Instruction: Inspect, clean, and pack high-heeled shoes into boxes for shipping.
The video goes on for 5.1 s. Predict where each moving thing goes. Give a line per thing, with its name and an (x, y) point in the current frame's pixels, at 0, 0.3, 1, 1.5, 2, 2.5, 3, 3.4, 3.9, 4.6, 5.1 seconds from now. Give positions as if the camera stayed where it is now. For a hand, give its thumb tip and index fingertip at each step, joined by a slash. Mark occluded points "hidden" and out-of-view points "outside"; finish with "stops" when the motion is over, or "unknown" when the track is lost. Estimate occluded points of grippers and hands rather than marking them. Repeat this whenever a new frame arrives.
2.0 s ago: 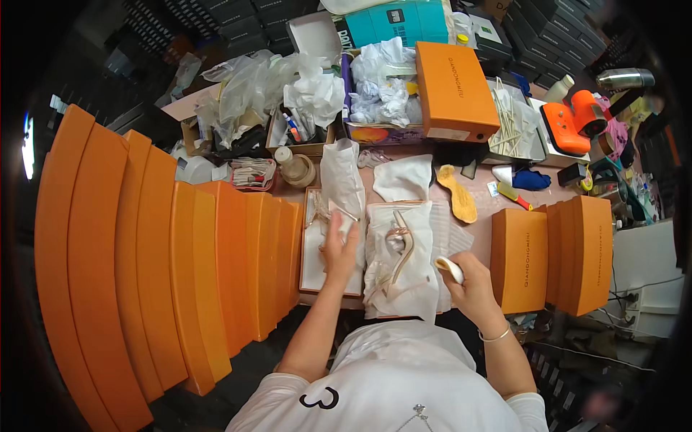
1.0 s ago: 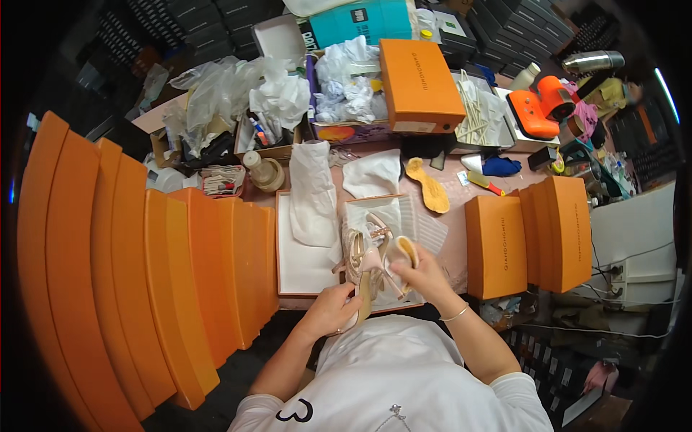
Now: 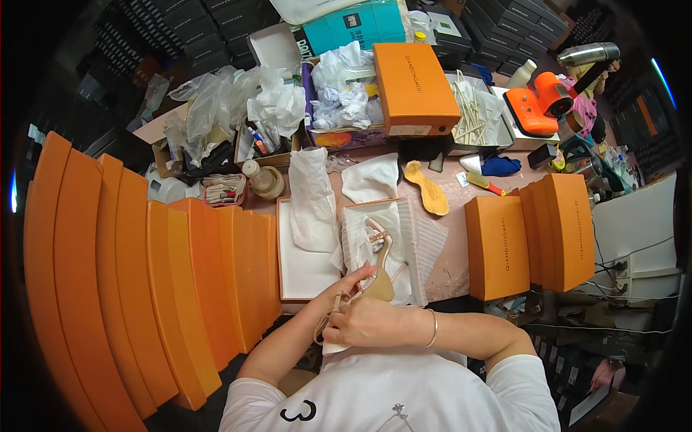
pale pink strappy high-heeled sandal: (365, 294) (359, 305) (357, 323) (359, 308) (343, 295) (379, 270) (390, 291) (351, 294) (368, 309) (369, 309) (368, 294)
folded yellow and white cleaning pad: (395, 281) (386, 288) (366, 288) (395, 253) (387, 266) (420, 247) (416, 258) (451, 255) (432, 224) stops
left hand: (365, 261)/(382, 271) (349, 273)/(379, 266) (353, 280)/(376, 273) (351, 270)/(374, 258) (308, 249)/(331, 255) (321, 259)/(336, 263) (402, 309)/(386, 261) (345, 253)/(361, 241) (370, 275)/(382, 268) (371, 277)/(379, 274) (371, 270)/(381, 267)
right hand: (344, 332)/(340, 327) (383, 295)/(377, 277) (371, 303)/(372, 296) (390, 261)/(392, 255) (364, 275)/(360, 269) (414, 245)/(402, 244) (401, 251)/(393, 252) (440, 253)/(435, 247) (412, 252)/(418, 230) (381, 268)/(379, 272) (416, 212)/(412, 213)

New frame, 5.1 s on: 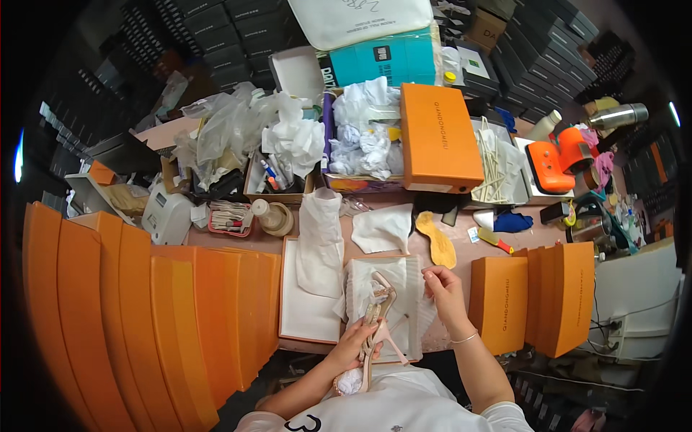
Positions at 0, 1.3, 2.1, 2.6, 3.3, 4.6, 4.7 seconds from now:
pale pink strappy high-heeled sandal: (368, 348) (338, 363) (333, 367) (327, 371) (333, 368) (364, 372) (365, 373)
white wiping cloth: (383, 229) (304, 249) (310, 212) (310, 203) (370, 352) (366, 337) (366, 331)
left hand: (373, 326)/(383, 322) (333, 339)/(343, 332) (323, 343)/(337, 338) (313, 346)/(331, 338) (328, 333)/(341, 332) (354, 327)/(367, 322) (355, 326)/(368, 321)
right hand: (425, 273)/(421, 273) (302, 219)/(303, 220) (267, 222)/(266, 204) (315, 197)/(330, 186) (361, 346)/(359, 338) (364, 352)/(367, 346) (366, 344)/(368, 337)

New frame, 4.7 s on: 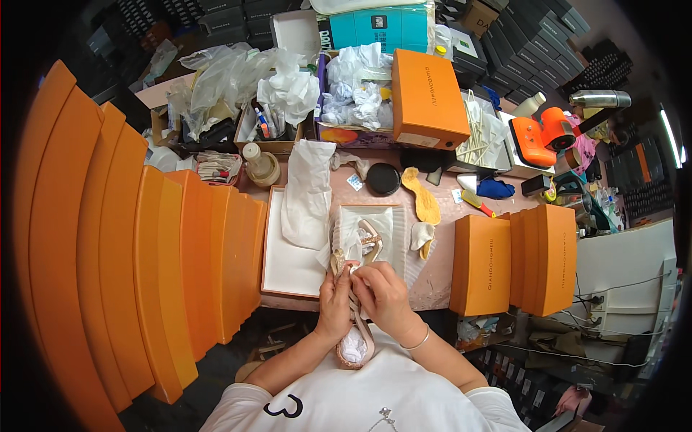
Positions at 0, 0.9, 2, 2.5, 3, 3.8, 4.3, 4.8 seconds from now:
right hand: (356, 283)/(359, 274) (357, 294)/(360, 286) (355, 295)/(357, 288) (353, 291)/(356, 282) (351, 298)/(354, 290) (350, 296)/(353, 287) (350, 287)/(352, 278) (351, 294)/(354, 286)

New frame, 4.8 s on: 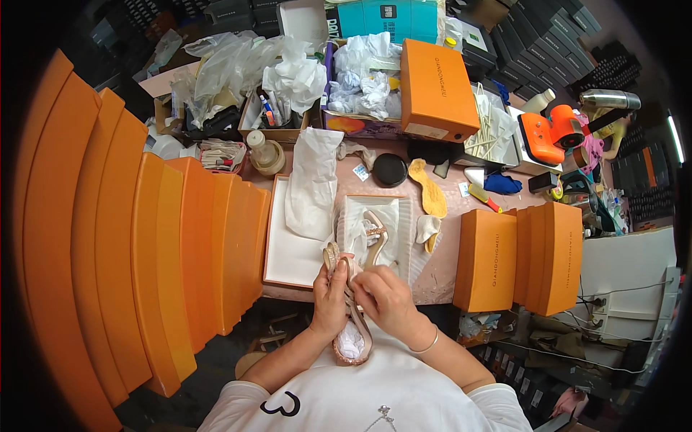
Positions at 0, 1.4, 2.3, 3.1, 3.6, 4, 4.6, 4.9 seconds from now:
pale pink strappy high-heeled sandal: (351, 310) (349, 311) (338, 333) stops
white wiping cloth: (356, 272) (358, 279) (377, 330) (381, 327) (384, 319) (383, 325) (387, 319) (373, 324)
left hand: (339, 263)/(351, 258) (340, 261)/(352, 256) (354, 304)/(362, 311) (354, 308)/(361, 315) stops
right hand: (355, 288)/(358, 279) (358, 294)/(360, 289) (366, 319)/(367, 312) (367, 314)/(368, 310) (372, 313)/(372, 308) (367, 313)/(367, 308) (376, 304)/(376, 302) (362, 320)/(361, 313)

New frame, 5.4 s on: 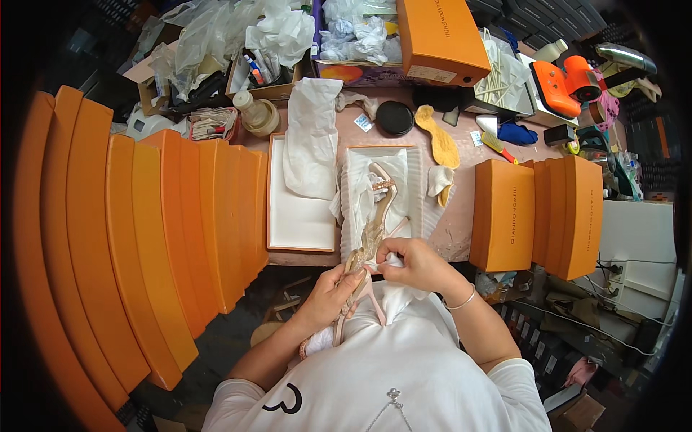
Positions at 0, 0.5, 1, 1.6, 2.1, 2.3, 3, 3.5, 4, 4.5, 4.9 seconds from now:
pale pink strappy high-heeled sandal: (351, 296) (349, 303) (337, 263) (373, 282) (371, 280) (367, 283) (371, 277) (369, 284) (367, 281) (366, 268) (366, 272)
white wiping cloth: (396, 285) (384, 291) (410, 257) (363, 226) (361, 231) (365, 243) (364, 231) (361, 238) (362, 243) (379, 251) (355, 223)
left hand: (358, 271)/(370, 272) (360, 278)/(369, 280) (314, 206)/(331, 204) (345, 220)/(358, 212) (347, 229)/(360, 218) (345, 229)/(358, 217) (347, 228)/(359, 218) (348, 232)/(360, 219) (345, 229)/(359, 220) (339, 221)/(355, 211) (339, 226)/(353, 211)
right hand: (382, 271)/(382, 265) (372, 284)/(370, 278) (400, 235)/(400, 231) (361, 247)/(365, 231) (362, 247)/(366, 235) (363, 261)/(364, 247) (368, 246)/(371, 235) (360, 252)/(363, 242) (363, 259)/(365, 247) (378, 251)/(380, 241) (353, 241)/(356, 230)

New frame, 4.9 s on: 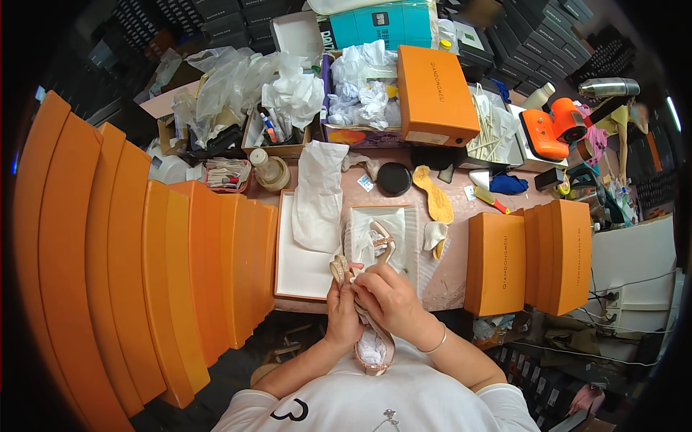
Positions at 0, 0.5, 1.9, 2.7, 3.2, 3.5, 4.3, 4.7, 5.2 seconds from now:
pale pink strappy high-heeled sandal: (367, 318) (363, 297) (345, 287) (403, 292) (422, 251) (442, 248) (406, 279) (392, 270) (399, 278)
white wiping cloth: (358, 275) (388, 300) (442, 255) (471, 185) stops
left hand: (343, 277)/(356, 265) (340, 256)/(358, 249) (325, 245)/(342, 251) (394, 251)/(407, 245) (415, 275)/(406, 246) (436, 282)/(432, 255) (397, 313)/(390, 299) (392, 310)/(377, 296) (394, 312)/(383, 290)
right hand: (356, 291)/(358, 282) (381, 299)/(383, 293) (443, 256)/(445, 251) (439, 255)/(437, 256) (448, 263)/(456, 284) (465, 256)/(471, 285) (425, 281)/(427, 307) (412, 273)/(415, 299) (415, 280)/(404, 300)

